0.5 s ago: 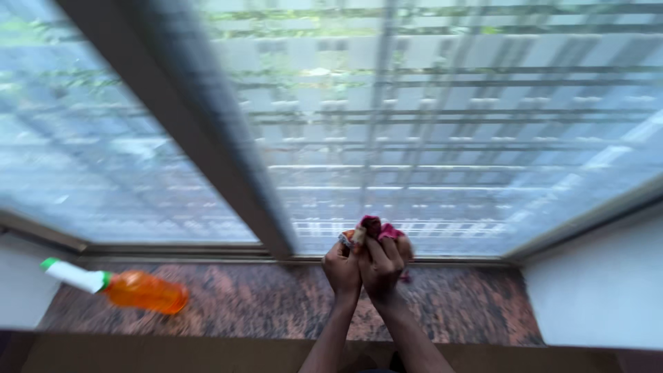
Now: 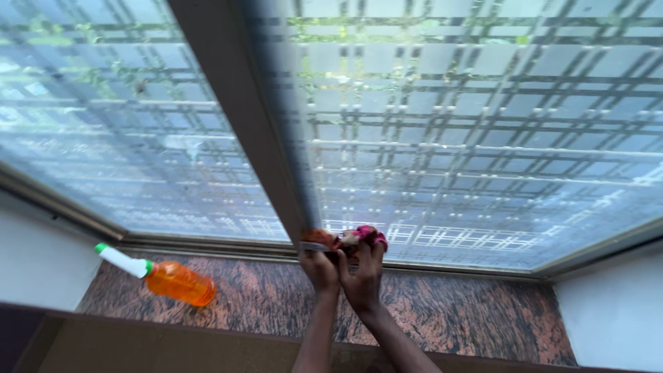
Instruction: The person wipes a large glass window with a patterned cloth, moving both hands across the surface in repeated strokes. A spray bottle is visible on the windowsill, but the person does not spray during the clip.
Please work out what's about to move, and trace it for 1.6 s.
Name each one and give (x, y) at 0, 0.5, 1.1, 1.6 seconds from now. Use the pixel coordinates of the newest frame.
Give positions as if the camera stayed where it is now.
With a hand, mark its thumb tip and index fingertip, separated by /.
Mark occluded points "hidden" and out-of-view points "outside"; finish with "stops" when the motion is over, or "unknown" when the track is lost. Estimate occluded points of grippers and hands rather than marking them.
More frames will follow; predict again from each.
pink and orange patterned cloth: (349, 240) (500, 269) (488, 278) (366, 252)
left hand: (311, 241)/(322, 238) (479, 274)/(473, 269) (470, 277)/(450, 265) (355, 247)/(367, 245)
right hand: (342, 250)/(353, 236) (532, 263)/(541, 268) (537, 279)/(558, 282) (388, 269)/(400, 258)

